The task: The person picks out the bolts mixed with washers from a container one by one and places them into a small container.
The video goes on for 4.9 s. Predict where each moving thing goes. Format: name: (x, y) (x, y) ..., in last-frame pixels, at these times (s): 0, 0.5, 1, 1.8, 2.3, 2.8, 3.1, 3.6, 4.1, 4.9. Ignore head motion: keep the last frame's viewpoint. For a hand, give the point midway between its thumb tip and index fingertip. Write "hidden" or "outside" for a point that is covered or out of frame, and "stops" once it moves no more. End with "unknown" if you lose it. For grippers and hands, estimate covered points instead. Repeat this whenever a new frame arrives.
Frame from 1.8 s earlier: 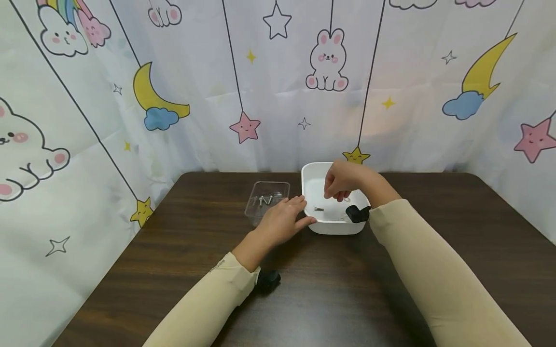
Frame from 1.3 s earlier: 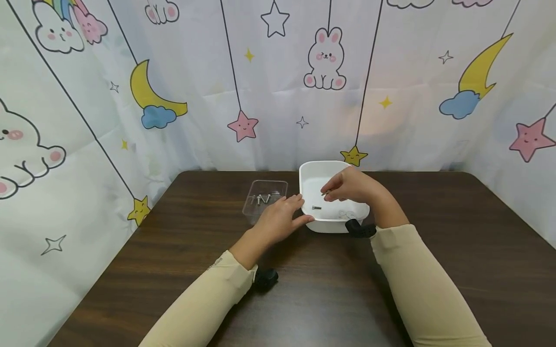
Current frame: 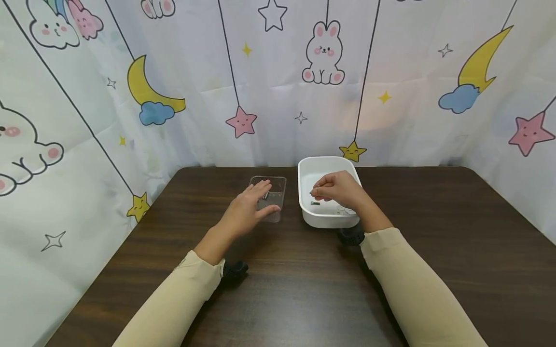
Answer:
small silver bolt: (311, 193) (308, 189) (279, 190) (265, 208) (262, 201) stops
left hand: (277, 197) (252, 199) (253, 201) (253, 200) (253, 201) (253, 200) (253, 201) (255, 198) (285, 196) (308, 203)
right hand: (314, 194) (311, 189) (282, 193) (268, 214) (267, 214) (286, 194) (315, 187) (319, 203) stops

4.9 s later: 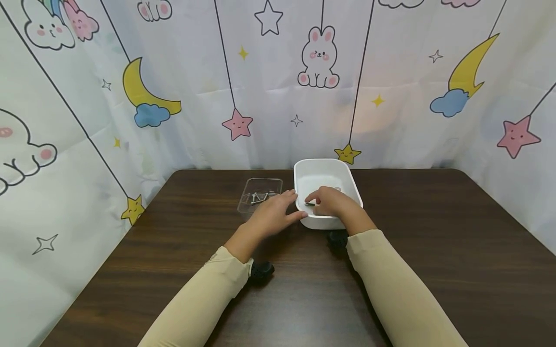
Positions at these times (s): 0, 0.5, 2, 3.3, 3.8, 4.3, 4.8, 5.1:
small silver bolt: (310, 204) hidden hidden (315, 209) (309, 197) (305, 187) (303, 186) (296, 189)
right hand: (312, 208) (315, 211) (316, 205) (318, 209) (312, 198) (308, 190) (305, 190) (298, 191)

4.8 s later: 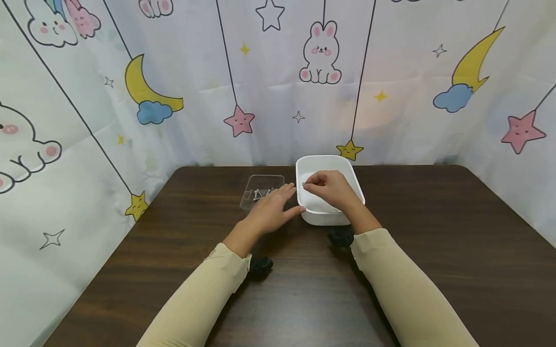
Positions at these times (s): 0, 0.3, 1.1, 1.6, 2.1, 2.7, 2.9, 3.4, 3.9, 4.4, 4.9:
small silver bolt: (305, 183) (298, 185) (268, 200) (268, 203) (266, 202) (267, 202) (267, 203) (267, 200) (267, 200) hidden hidden
left hand: (301, 198) (281, 194) (253, 195) unknown
right hand: (307, 186) (300, 187) (270, 202) (269, 205) (269, 208) (270, 208) (270, 208) (291, 189) (330, 202) (327, 212) (318, 212)

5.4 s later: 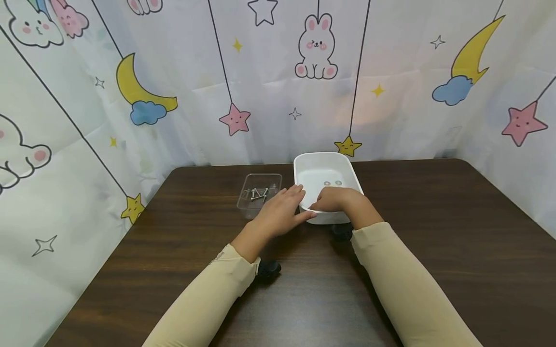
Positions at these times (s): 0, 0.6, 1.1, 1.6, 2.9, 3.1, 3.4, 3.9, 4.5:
right hand: (316, 209) (311, 211) (307, 212) (312, 211) (314, 189) (315, 189) (313, 190) (310, 186) (307, 184)

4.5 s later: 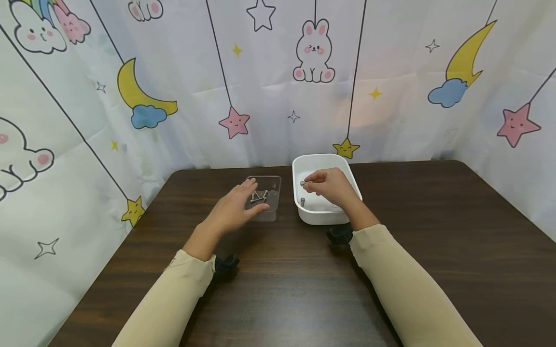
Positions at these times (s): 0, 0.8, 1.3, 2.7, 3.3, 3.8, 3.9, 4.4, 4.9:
small silver bolt: (304, 183) (266, 199) (257, 203) stops
left hand: (264, 195) (247, 199) (247, 200) unknown
right hand: (305, 186) (267, 200) (257, 207) (255, 208) (290, 186) (304, 201) (304, 203) (305, 209) (317, 213)

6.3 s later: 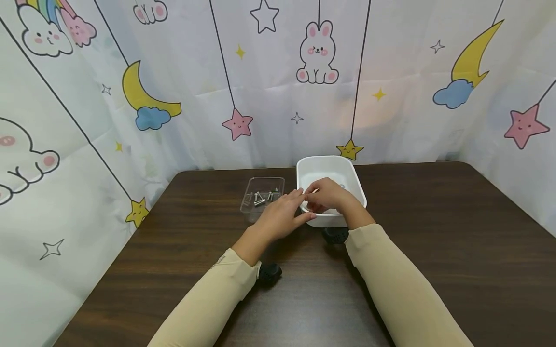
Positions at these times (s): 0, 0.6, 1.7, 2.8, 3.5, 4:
small silver bolt: hidden (309, 187) (309, 183) (307, 184) (303, 182) (272, 195)
left hand: (313, 205) (310, 204) (308, 204) (309, 204) (264, 196) (250, 200)
right hand: (306, 199) (310, 188) (307, 186) (307, 188) (304, 186) (278, 195)

